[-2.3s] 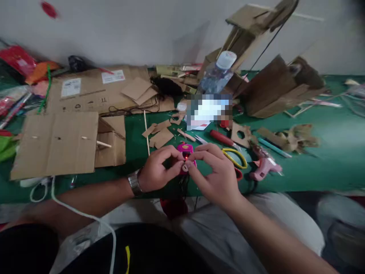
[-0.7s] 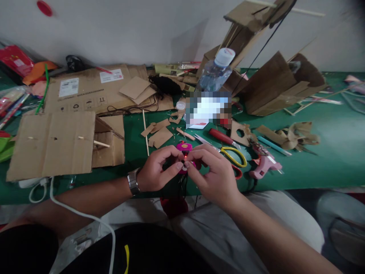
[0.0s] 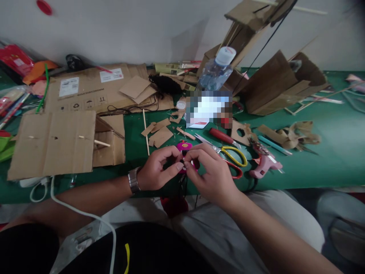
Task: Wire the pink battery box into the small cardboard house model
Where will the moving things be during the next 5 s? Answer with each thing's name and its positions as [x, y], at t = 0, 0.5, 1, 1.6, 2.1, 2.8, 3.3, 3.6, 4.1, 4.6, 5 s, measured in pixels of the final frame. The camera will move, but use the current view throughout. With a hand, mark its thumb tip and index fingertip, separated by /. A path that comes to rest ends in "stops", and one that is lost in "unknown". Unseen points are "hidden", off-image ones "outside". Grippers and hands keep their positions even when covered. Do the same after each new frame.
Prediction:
right hand: [188, 160]/[186, 163] [187, 161]/[185, 165] [187, 162]/[186, 166] [189, 161]/[187, 164] [189, 159]/[188, 163] [189, 159]/[188, 163] [183, 165]/[178, 153] [184, 162]/[178, 160] [185, 162]/[182, 161] [188, 164]/[185, 166] [186, 163]/[183, 158]

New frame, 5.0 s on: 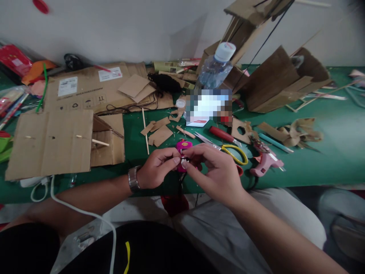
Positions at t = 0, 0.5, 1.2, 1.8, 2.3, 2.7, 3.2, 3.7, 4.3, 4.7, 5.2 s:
left hand: [183, 157]/[177, 168] [182, 157]/[177, 168] [180, 155]/[175, 167] [181, 157]/[176, 168] [183, 157]/[180, 162] [183, 157]/[178, 163] [181, 156]/[175, 165] [181, 159]/[179, 163] [181, 159]/[176, 166] [181, 156]/[177, 161] [185, 160]/[185, 156]
right hand: [185, 161]/[183, 156] [186, 161]/[184, 162] [191, 157]/[189, 152] [189, 156]/[182, 154] [187, 158]/[183, 160] [187, 158]/[185, 163] [185, 159]/[186, 166] [187, 160]/[184, 165] [185, 164]/[181, 167] [181, 167]/[183, 171] [182, 163]/[185, 168]

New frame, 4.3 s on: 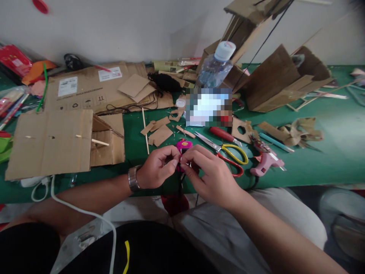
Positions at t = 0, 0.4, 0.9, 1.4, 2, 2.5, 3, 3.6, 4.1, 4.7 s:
scissors with red and yellow handles: [224, 151] [224, 151] [224, 151] [224, 151] [217, 167] [218, 164] [219, 165] [223, 169] [220, 168] [217, 168]
black string: [180, 162] [179, 163] [183, 161] [164, 167] stops
left hand: [181, 159]/[176, 165] [181, 156]/[177, 161] [185, 159]/[185, 156] [173, 144]/[178, 148] [169, 132]/[171, 139] [171, 134]/[171, 138] [173, 135]/[174, 139] [176, 141]/[176, 146] [180, 143]/[176, 152] [181, 144]/[177, 153]
right hand: [185, 164]/[181, 166] [181, 166]/[183, 170] [182, 163]/[185, 168] [220, 147]/[220, 141] [221, 162]/[220, 148] [227, 175]/[217, 158] unknown

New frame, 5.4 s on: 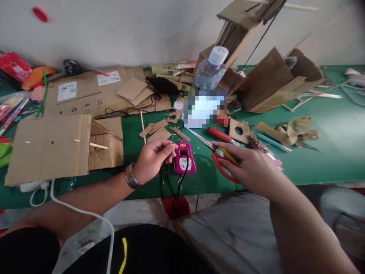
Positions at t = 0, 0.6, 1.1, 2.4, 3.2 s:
black string: [164, 169] [164, 170] [168, 173] [176, 165] [180, 163]
left hand: [175, 145]/[176, 149] [177, 148]/[179, 149] [183, 156]/[183, 155] [178, 149]/[178, 149] [181, 160]/[177, 156]
right hand: [219, 157]/[211, 144] [221, 160]/[215, 148] [210, 152]/[204, 147] [191, 164]/[190, 170] [189, 158]/[188, 161]

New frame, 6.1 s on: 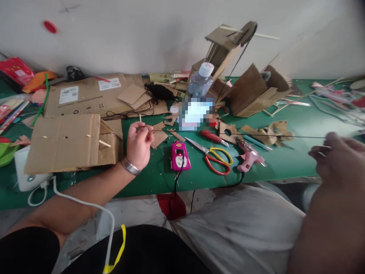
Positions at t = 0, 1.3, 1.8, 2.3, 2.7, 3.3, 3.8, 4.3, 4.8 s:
black string: [234, 135] [190, 147] [204, 143] [157, 177] [159, 177] [160, 160] [162, 151] [183, 160] [184, 157]
left hand: [151, 126]/[144, 127] [172, 148]/[176, 148] [156, 137]/[147, 117] [159, 136]/[163, 138] [161, 146]/[157, 158] [158, 137]/[157, 144] [156, 134]/[151, 127] [170, 144]/[172, 131] [167, 141]/[172, 140]
right hand: [311, 128]/[321, 140] [206, 136]/[204, 140] unknown

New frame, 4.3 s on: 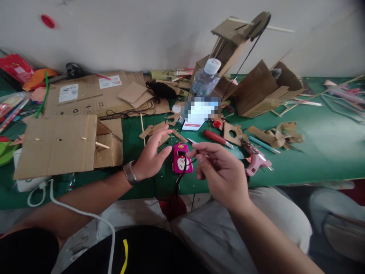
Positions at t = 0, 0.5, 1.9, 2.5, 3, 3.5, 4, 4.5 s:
black string: [185, 164] [186, 162] [182, 162] [180, 156] [181, 157] [189, 149] [197, 149] [196, 151]
left hand: [171, 146]/[173, 132] [169, 143]/[174, 141] [181, 170]/[182, 161] [175, 151]/[178, 157] [178, 156]/[178, 163] [175, 151]/[176, 161] [169, 145]/[177, 155] [170, 148]/[176, 139]
right hand: [197, 153]/[190, 147] [196, 155]/[192, 150] [183, 162]/[179, 152] [186, 157]/[186, 153] [187, 157]/[182, 157] [207, 145]/[204, 144] [225, 136]/[222, 135] [212, 144]/[209, 143]

